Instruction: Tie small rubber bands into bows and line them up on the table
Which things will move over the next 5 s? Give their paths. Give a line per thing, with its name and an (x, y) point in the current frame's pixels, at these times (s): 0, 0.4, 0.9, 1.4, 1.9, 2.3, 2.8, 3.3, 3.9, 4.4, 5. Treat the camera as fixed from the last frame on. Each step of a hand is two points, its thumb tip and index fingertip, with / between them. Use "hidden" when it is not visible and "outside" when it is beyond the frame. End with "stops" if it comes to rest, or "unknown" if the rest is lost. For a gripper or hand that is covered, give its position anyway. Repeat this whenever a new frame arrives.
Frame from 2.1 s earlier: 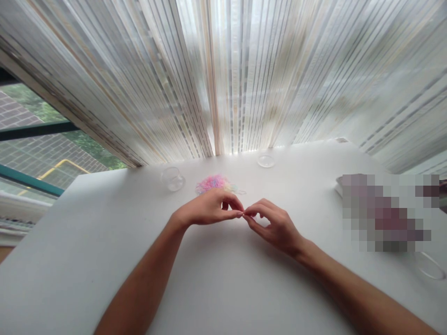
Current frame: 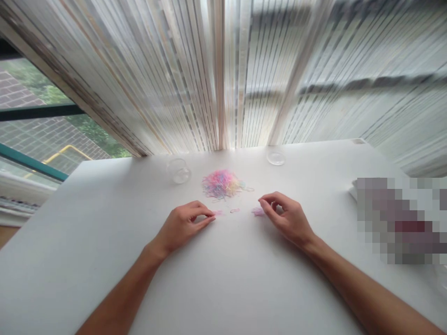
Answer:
left hand: (213, 218)/(215, 218) (210, 217)/(214, 217) (211, 215)/(215, 214) (210, 215)/(213, 211) (201, 195)/(205, 194) (211, 175)/(218, 172) (213, 176)/(221, 171) (212, 174)/(215, 175) (216, 181)/(218, 183) (215, 182)/(216, 184) (220, 184)/(217, 185)

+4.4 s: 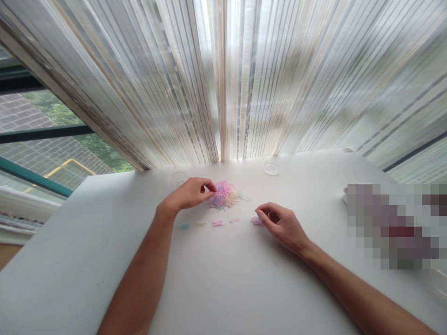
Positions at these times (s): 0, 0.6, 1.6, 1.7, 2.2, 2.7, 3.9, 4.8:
small coral-pink rubber band: hidden hidden hidden hidden (223, 194) (239, 229) (234, 237) (227, 232)
left hand: (214, 194)/(215, 195) (219, 195)/(216, 196) (216, 192)/(216, 193) (218, 192)/(217, 193) (223, 195)/(222, 196) (232, 233)/(237, 234) (226, 241)/(229, 242) (220, 234)/(224, 235)
right hand: (257, 211)/(257, 216) (257, 211)/(257, 217) (257, 212)/(257, 217) (257, 212)/(257, 217) (258, 211)/(258, 216) (256, 221)/(253, 224) (244, 239)/(239, 235) (242, 226)/(234, 223)

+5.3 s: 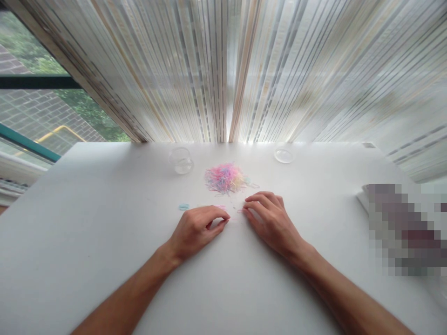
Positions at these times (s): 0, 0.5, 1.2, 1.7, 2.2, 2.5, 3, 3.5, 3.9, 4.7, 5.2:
small coral-pink rubber band: (233, 219) (236, 224) (235, 221) (236, 220) (243, 208) stops
left hand: (224, 219)/(228, 221) (228, 223)/(231, 226) (227, 223)/(231, 222) (227, 223)/(231, 222) (228, 222)/(230, 219) (228, 222)/(230, 221) (229, 222)/(231, 220) (214, 203)/(216, 202) (214, 180)/(216, 180) (210, 170)/(219, 166) (214, 172)/(217, 173)
right hand: (248, 210)/(244, 211) (247, 209)/(244, 211) (245, 221)/(242, 215) (245, 221)/(241, 220) (251, 209)/(248, 211) (250, 210)/(246, 212) (248, 210)/(245, 210) (250, 207)/(245, 206) (267, 192)/(262, 193) (272, 192)/(267, 196) (271, 192)/(267, 197)

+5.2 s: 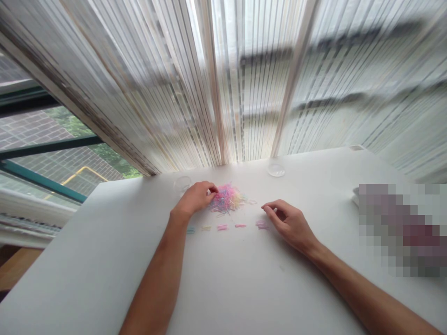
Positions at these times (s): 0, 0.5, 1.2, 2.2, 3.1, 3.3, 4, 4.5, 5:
small pink rubber band: hidden (220, 195) (235, 200) (237, 252) (238, 250) (238, 250) stops
left hand: (214, 194)/(217, 195) (217, 196)/(220, 197) (233, 202)/(233, 204) (230, 254)/(235, 255) (231, 252)/(235, 254) (230, 252)/(235, 254) (229, 250)/(234, 252) (230, 249)/(234, 250) (229, 247)/(234, 248)
right hand: (265, 208)/(263, 212) (265, 208)/(263, 213) (266, 211)/(262, 211) (244, 254)/(242, 257) (246, 253)/(240, 255) (246, 251)/(241, 254) (247, 250)/(243, 252) (247, 248)/(244, 251) (247, 248)/(243, 248)

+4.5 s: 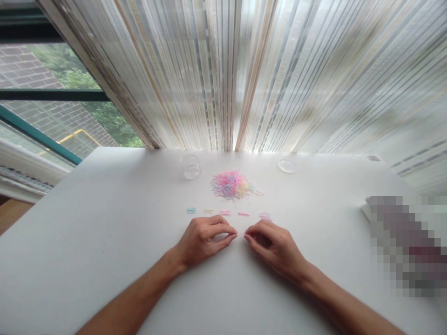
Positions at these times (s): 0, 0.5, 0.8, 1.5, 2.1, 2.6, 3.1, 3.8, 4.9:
small pink rubber band: (240, 234) (240, 233) (240, 232) (243, 215) (242, 215) (244, 216) hidden hidden hidden
left hand: (232, 234)/(237, 236) (232, 232)/(237, 234) (232, 232)/(237, 234) (230, 232)/(235, 234) (230, 232)/(235, 234) (229, 226)/(232, 228) (223, 173)/(228, 170) (221, 176)/(223, 176) (223, 187)/(226, 186)
right hand: (249, 236)/(247, 238) (249, 236)/(245, 235) (249, 236)/(246, 237) (251, 217)/(247, 216) (250, 216)/(246, 213) (259, 209)/(255, 208) (271, 201)/(266, 203) stops

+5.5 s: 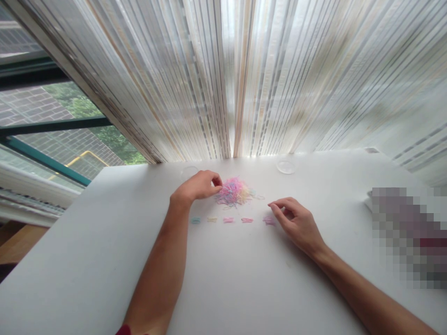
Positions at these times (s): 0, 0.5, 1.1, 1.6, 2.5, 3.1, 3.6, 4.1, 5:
small purple rubber band: hidden hidden hidden hidden hidden hidden (228, 188) (238, 192) (266, 217)
left hand: (219, 189)/(220, 190) (225, 194)/(226, 192) (222, 189)/(224, 189) (223, 195)/(228, 197) (220, 191)/(222, 191) (225, 190)/(227, 189) (226, 190)/(226, 190) (236, 194)/(232, 195) (264, 219)/(262, 221)
right hand: (272, 205)/(269, 209) (272, 206)/(269, 209) (272, 206)/(270, 210) (272, 206)/(269, 210) (272, 206)/(269, 210) (271, 206)/(270, 210) (272, 206)/(270, 210) (273, 206)/(270, 210) (271, 218)/(267, 219)

